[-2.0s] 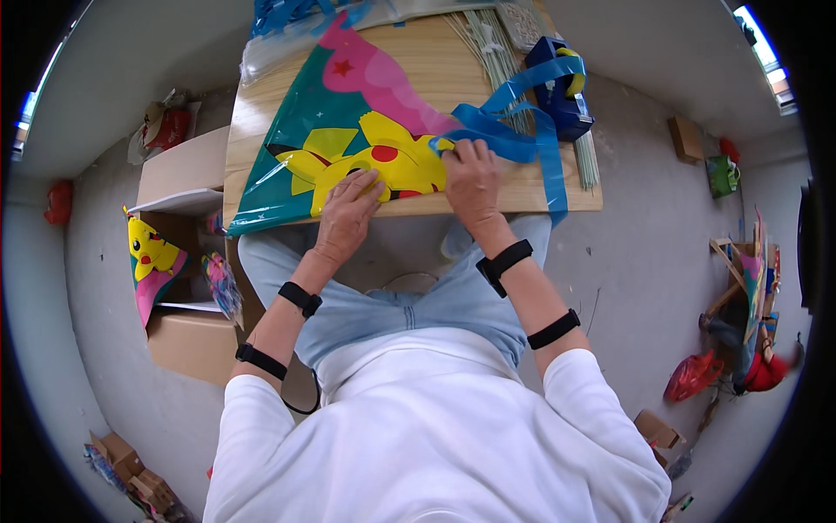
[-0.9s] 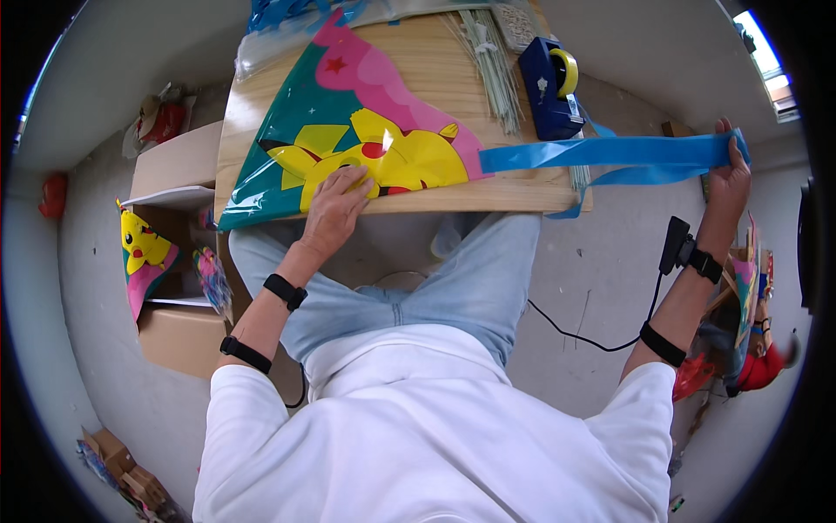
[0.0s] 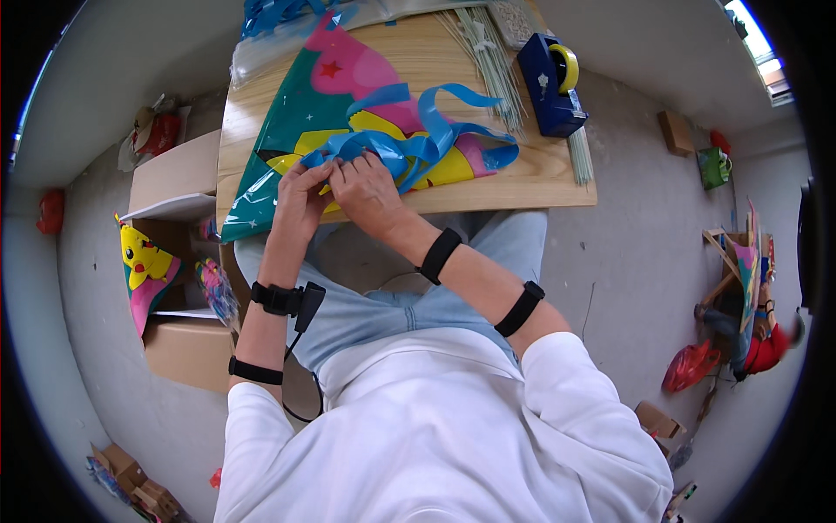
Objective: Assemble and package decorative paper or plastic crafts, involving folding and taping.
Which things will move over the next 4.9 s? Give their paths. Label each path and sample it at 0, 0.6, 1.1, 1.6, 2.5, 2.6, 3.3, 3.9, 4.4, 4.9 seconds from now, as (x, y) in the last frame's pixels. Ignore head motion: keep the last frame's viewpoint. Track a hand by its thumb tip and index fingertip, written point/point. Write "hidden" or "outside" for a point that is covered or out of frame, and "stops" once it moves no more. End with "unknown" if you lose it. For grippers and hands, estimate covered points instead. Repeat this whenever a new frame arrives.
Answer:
triangular Pikachu kite: (340, 124) (335, 126) (337, 126) (342, 144) (344, 116) (346, 116) (351, 121) stops
blue ribbon tails: (398, 144) (375, 146) (359, 160) (303, 167) (342, 179) (343, 178) (335, 176) (335, 179) (348, 176) (356, 175)
left hand: (323, 166)/(322, 155) (281, 157)/(285, 153) (255, 160)/(256, 157) (133, 187)/(138, 176) (242, 207)/(244, 195) (241, 203)/(244, 191) (306, 203)/(305, 169) (302, 189)/(294, 175) (299, 185)/(296, 175) (311, 200)/(310, 183)
right hand: (339, 185)/(336, 170) (509, 166)/(514, 140) (491, 174)/(491, 161) (490, 177)/(494, 159) (490, 178)/(495, 161) (489, 179)/(494, 161) (488, 178)/(495, 162) (488, 177)/(494, 162) (489, 177)/(495, 164) (495, 183)/(499, 162)

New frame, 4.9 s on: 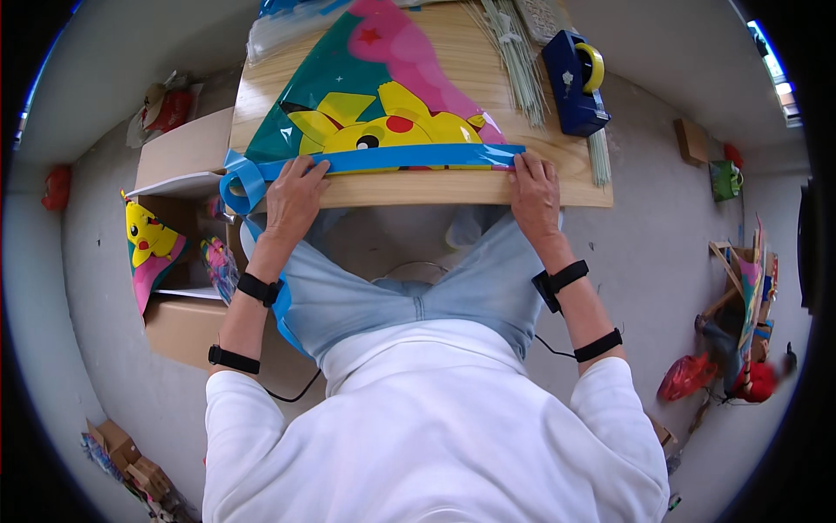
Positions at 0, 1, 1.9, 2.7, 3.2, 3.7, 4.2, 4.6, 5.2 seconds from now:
blue ribbon tails: (372, 160) (334, 161) (327, 161) (329, 163) (334, 163) (332, 162) (334, 163) (339, 155) (338, 158)
left hand: (325, 182)/(324, 165) (314, 190)/(308, 168) (248, 186)/(257, 190) (270, 157)/(267, 168) (270, 152)/(269, 159) (283, 157)/(274, 161) (307, 163)/(293, 165) (326, 164)/(316, 166) (327, 178)/(326, 169)
right hand: (513, 177)/(519, 156) (351, 212)/(345, 159) unknown

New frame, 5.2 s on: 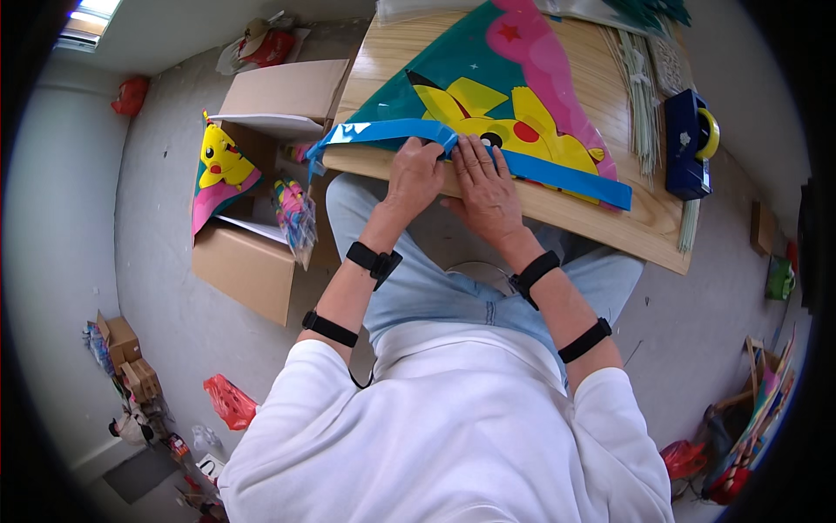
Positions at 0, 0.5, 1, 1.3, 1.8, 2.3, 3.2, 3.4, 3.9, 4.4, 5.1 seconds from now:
blue ribbon tails: (455, 144) (456, 143) (445, 132) (449, 122) (562, 149) (565, 185) (568, 185) (567, 185) (567, 187) (547, 189) (533, 168)
right hand: (449, 202)/(456, 148) (460, 182)/(464, 132) (449, 155)/(437, 116) (453, 138)/(447, 118) (711, 133)/(698, 117) (710, 277)/(710, 282) (489, 178)/(501, 139) (489, 171)/(499, 139) (491, 174)/(503, 147) (506, 164)/(522, 168) (525, 164)/(534, 159)

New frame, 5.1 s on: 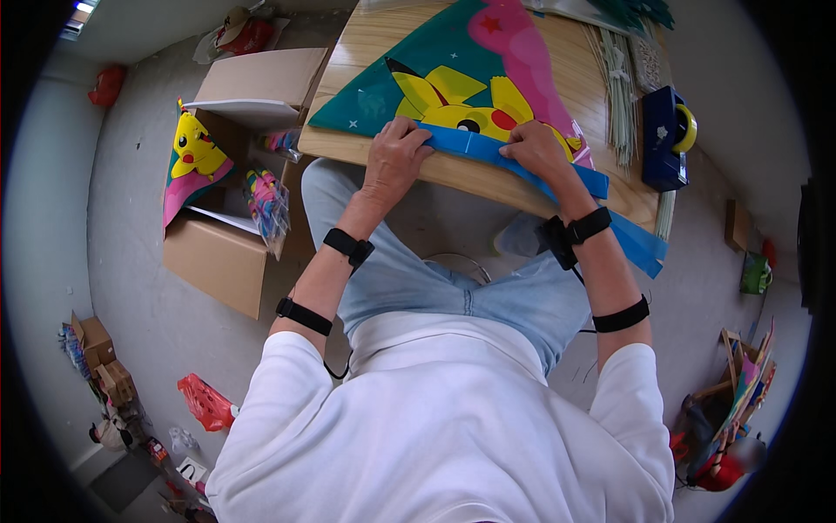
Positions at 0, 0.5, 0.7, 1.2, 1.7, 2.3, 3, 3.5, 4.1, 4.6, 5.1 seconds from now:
blue ribbon tails: (509, 157) (504, 151) (503, 152) (502, 152) (501, 150) (557, 172) (542, 167) (561, 174) (576, 178) stops
left hand: (428, 149)/(426, 135) (428, 148)/(425, 136) (428, 148)/(424, 137) (428, 148)/(424, 136) (395, 145)/(391, 133) (478, 166)/(484, 153) (481, 167)/(484, 151) (475, 168)/(481, 152) stops
right hand: (502, 153)/(511, 148) (505, 150)/(514, 144) (505, 153)/(515, 147) (515, 150)/(523, 145) (518, 150)/(520, 145) (505, 153)/(516, 147) (629, 203)/(630, 194) (640, 214)/(642, 204) (676, 227)/(681, 213) (684, 210)/(688, 217) (691, 210)/(693, 220)

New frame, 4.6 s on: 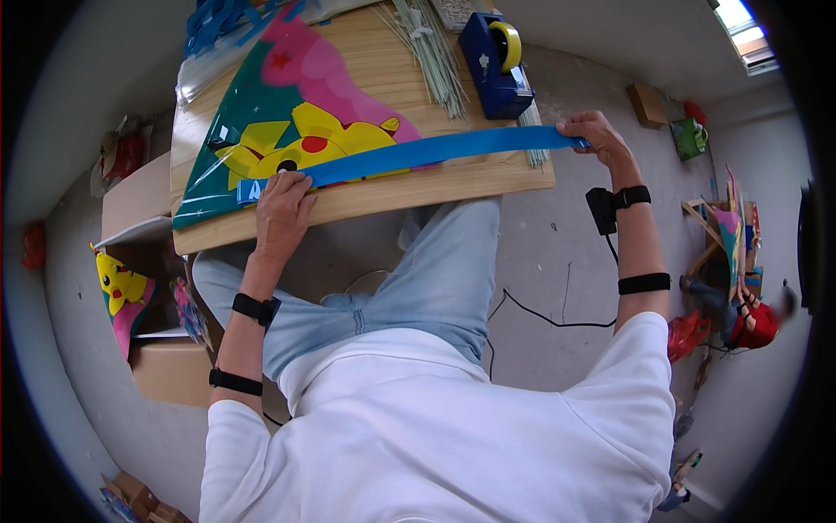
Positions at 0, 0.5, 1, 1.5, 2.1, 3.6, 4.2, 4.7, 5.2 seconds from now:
blue ribbon tails: (411, 153) (411, 152) (387, 159) (338, 170) (330, 171) (337, 172) (328, 173) stops
left hand: (311, 198)/(308, 181) (311, 199)/(309, 181) (314, 197)/(312, 181) (320, 197)/(314, 180) (332, 194)/(314, 181) (316, 178)/(308, 177) (293, 176)/(287, 176) (281, 186)/(272, 189) (282, 183)/(275, 176)
right hand: (553, 121)/(564, 125) (563, 116)/(571, 125) (530, 90)/(541, 101) (352, 129)/(365, 138) (320, 150)/(331, 161) (357, 172)/(357, 168) (357, 172)/(356, 167) (358, 172)/(350, 166) (362, 175)/(341, 168)

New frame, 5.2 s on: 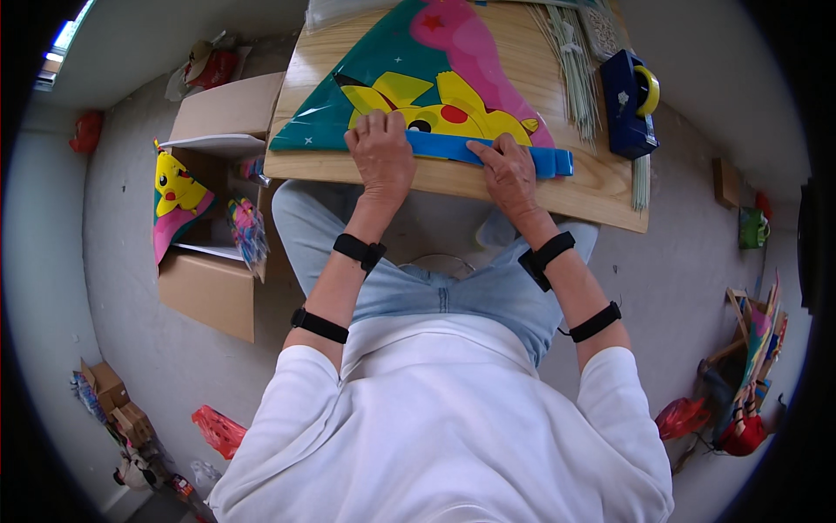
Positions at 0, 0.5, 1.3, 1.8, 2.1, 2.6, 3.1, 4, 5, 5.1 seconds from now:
blue ribbon tails: (455, 148) (464, 149) (466, 149) (465, 148) (466, 148) (464, 149) (462, 148) (466, 148) stops
left hand: (405, 140)/(401, 130) (435, 174)/(444, 150) (438, 176)/(443, 149) (438, 175)/(444, 148) (438, 175)/(443, 149) (438, 175)/(444, 149) (438, 175)/(444, 149) (442, 178)/(448, 148) (472, 213)/(498, 154) (471, 212)/(499, 154)
right hand: (488, 160)/(471, 146) (485, 159)/(470, 146) (545, 177)/(548, 140) (546, 172)/(550, 141) (555, 161)/(569, 150) (544, 159)/(556, 165) (545, 160)/(556, 160) (549, 187)/(543, 162) (623, 167)/(630, 164) (641, 176)/(648, 177)

